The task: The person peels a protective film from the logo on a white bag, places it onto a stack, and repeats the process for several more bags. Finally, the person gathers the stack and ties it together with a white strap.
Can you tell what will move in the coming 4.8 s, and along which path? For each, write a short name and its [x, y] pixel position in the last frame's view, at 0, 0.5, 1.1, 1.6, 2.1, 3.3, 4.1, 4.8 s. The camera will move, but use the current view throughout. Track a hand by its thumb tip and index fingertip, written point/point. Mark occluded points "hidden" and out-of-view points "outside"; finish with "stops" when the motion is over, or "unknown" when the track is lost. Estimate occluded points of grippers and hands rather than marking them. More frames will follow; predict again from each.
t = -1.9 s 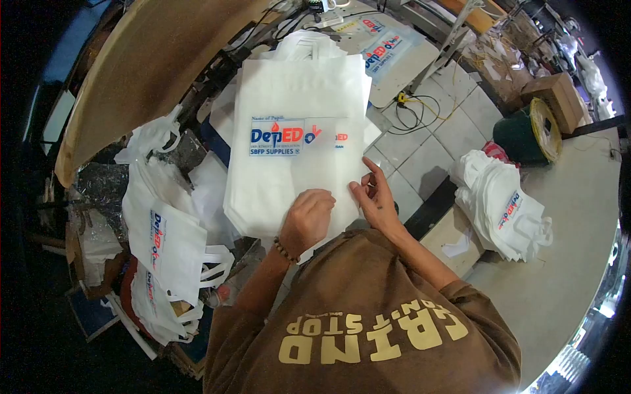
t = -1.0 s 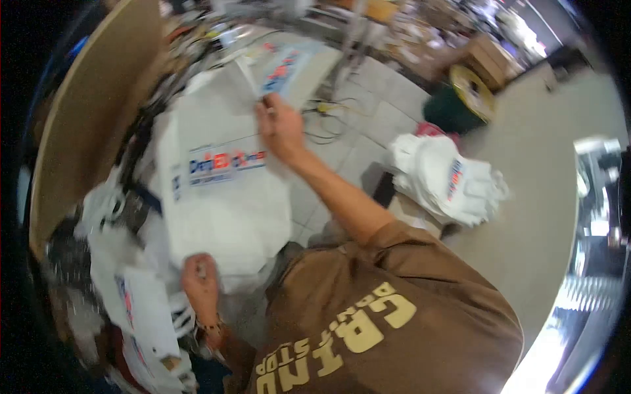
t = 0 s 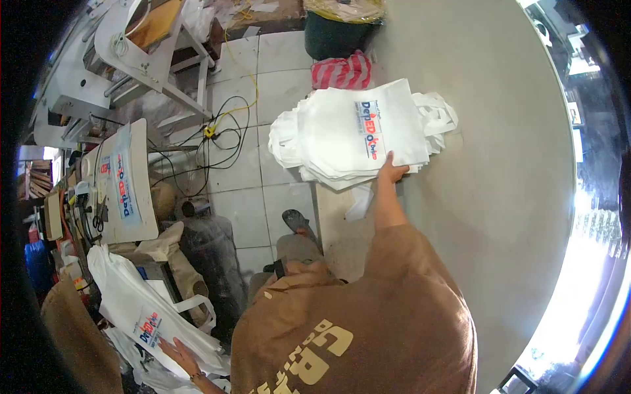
white DepED tote bag: [363, 131] [354, 136] [322, 180] stops
white DepED tote bag: [148, 323] [148, 323] [157, 331] [156, 333] [157, 332] [160, 333] [162, 330] [167, 327]
translucent protective film: [150, 328] [150, 328] [150, 328] [150, 328] [150, 328] [157, 329] [156, 331] [163, 336]
right hand: [393, 150]/[404, 163] [312, 164]/[316, 163] [181, 333]/[172, 312] [183, 334]/[177, 314] [183, 334]/[178, 315] [151, 310]/[156, 309] [154, 299]/[159, 301] [155, 299]/[160, 297]

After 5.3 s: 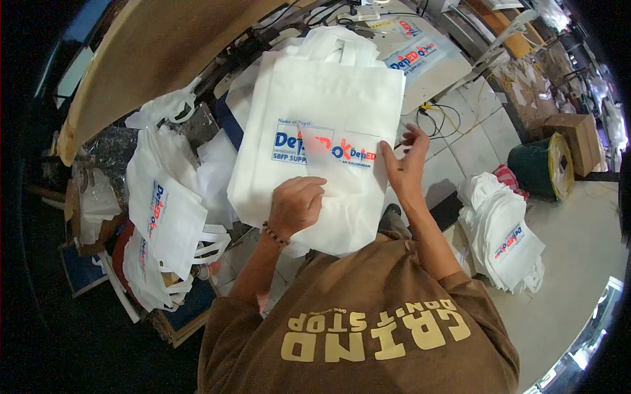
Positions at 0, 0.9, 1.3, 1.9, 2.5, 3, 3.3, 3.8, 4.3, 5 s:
white DepED tote bag: [329, 155] [328, 153] [326, 154] [325, 155] [323, 155] [323, 153] [327, 154] [336, 155] [426, 145] [512, 237]
translucent protective film: [323, 160] [298, 161] [278, 183] [272, 294] hidden hidden hidden hidden hidden hidden
left hand: [318, 193]/[320, 190] [300, 198]/[297, 200] [283, 214]/[280, 213] [270, 274]/[265, 273] [271, 272]/[265, 274] [265, 269]/[258, 267] [250, 200]/[253, 200] [270, 151]/[257, 136] [274, 151]/[260, 134] [267, 146]/[254, 128]
right hand: [386, 141]/[404, 124] [356, 142]/[355, 129] [356, 142]/[356, 129] [352, 144]/[342, 129] [347, 147]/[339, 131] [371, 139]/[388, 122] [381, 145]/[390, 152] [385, 136]/[390, 128] [484, 156]/[476, 151] [502, 261]/[498, 264]

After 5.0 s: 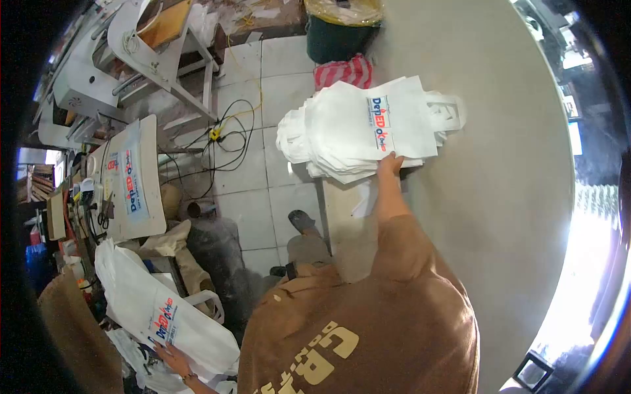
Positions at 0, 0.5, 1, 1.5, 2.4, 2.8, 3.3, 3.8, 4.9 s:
white DepED tote bag: [373, 122] [368, 130] [359, 136] [367, 127] stops
white DepED tote bag: [164, 317] [164, 317] [164, 317] [164, 317] [164, 317] [164, 317] [164, 317] [164, 317] [179, 312]
left hand: [165, 339]/[153, 337] [169, 338]/[157, 340] [169, 338]/[158, 343] [170, 344]/[158, 343] [172, 352]/[161, 348] [172, 350]/[160, 347] [172, 352]/[161, 349] [171, 352]/[161, 349] [165, 338]/[149, 340]
right hand: [393, 148]/[396, 151] [389, 160]/[394, 171] [320, 172]/[323, 172] [392, 138]/[393, 132] [387, 133]/[389, 133] [398, 116]/[397, 118] [387, 133]/[389, 132] [400, 117]/[399, 119] [198, 312]/[181, 286]

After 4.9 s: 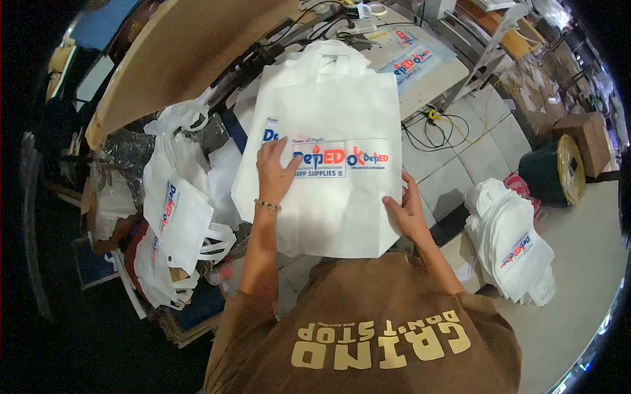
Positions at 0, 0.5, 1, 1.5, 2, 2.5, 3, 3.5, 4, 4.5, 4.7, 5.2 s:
white DepED tote bag: [338, 165] [337, 168] [340, 169] [339, 169] [339, 171] [336, 172] [336, 172] [340, 173] [515, 193] [513, 248] [507, 249] [513, 247]
translucent protective film: [341, 159] [341, 159] [338, 162] [337, 163] [336, 164] [345, 172] [362, 186] [301, 297] hidden hidden hidden hidden
left hand: [298, 157]/[281, 136] [299, 154]/[290, 134] [294, 147]/[291, 142] [302, 162]/[302, 159] [317, 187]/[318, 186] [335, 211]/[335, 210] [352, 238]/[352, 237] [253, 273]/[252, 270] [267, 275]/[267, 275] [288, 274]/[285, 275] [285, 281]/[282, 282] [278, 184]/[276, 180]
right hand: [384, 197]/[397, 169] [385, 202]/[396, 180] [386, 201]/[395, 182] [378, 210]/[390, 189] [379, 209]/[390, 186] [377, 210]/[389, 185] [377, 211]/[389, 187] [394, 150]/[398, 147] [532, 235]/[529, 238] [502, 274]/[498, 280] [499, 274]/[495, 283] [448, 201]/[446, 201]

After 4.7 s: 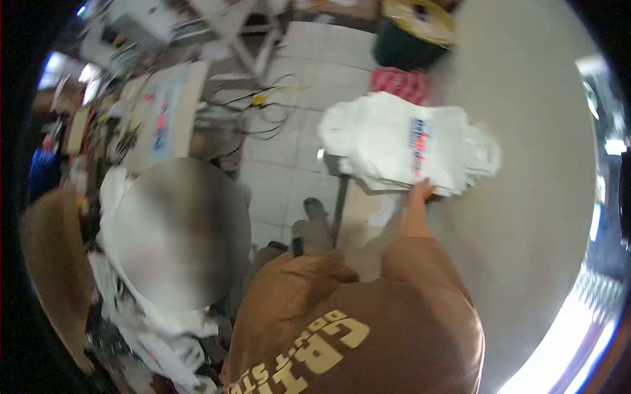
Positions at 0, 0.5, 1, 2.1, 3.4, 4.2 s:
white DepED tote bag: [150, 269] [150, 269] [171, 249] stops
left hand: [241, 344]/[243, 345] [154, 304]/[153, 302] [140, 276]/[121, 266] [129, 271]/[128, 270] [153, 291]/[150, 289] [159, 266]/[158, 264]
right hand: [428, 174]/[434, 183] [281, 186]/[283, 186] [178, 283]/[183, 269] [184, 276]/[187, 266] [181, 273]/[184, 264] [183, 273]/[177, 263]

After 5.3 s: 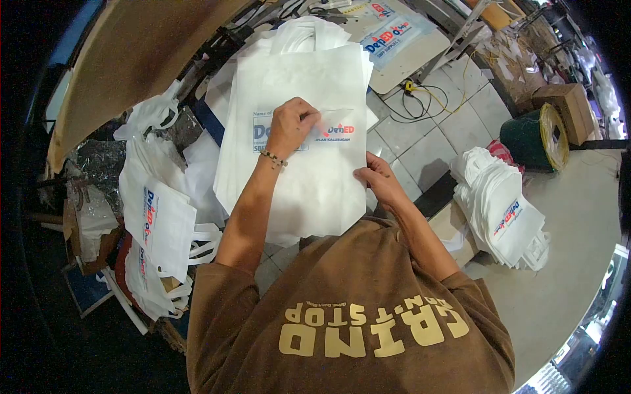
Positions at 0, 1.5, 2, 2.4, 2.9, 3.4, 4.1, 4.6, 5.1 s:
white DepED tote bag: [302, 138] [328, 134] [526, 184] [509, 215] stops
translucent protective film: [308, 127] [202, 154] [250, 229] [301, 292] hidden hidden hidden hidden hidden
left hand: [316, 113]/[315, 112] [162, 150]/[158, 146] [202, 195]/[189, 190] [307, 271]/[307, 264] [307, 227]/[303, 227] [327, 158]/[324, 145] [339, 151]/[338, 138] [324, 125]/[321, 123] [277, 109]/[272, 99]
right hand: [355, 170]/[346, 155] [345, 105]/[352, 95] [532, 222]/[524, 230] [504, 241]/[496, 249] [491, 241]/[482, 249] [394, 166]/[389, 159] [354, 155]/[360, 139] [353, 159]/[357, 135] [352, 160]/[358, 136]

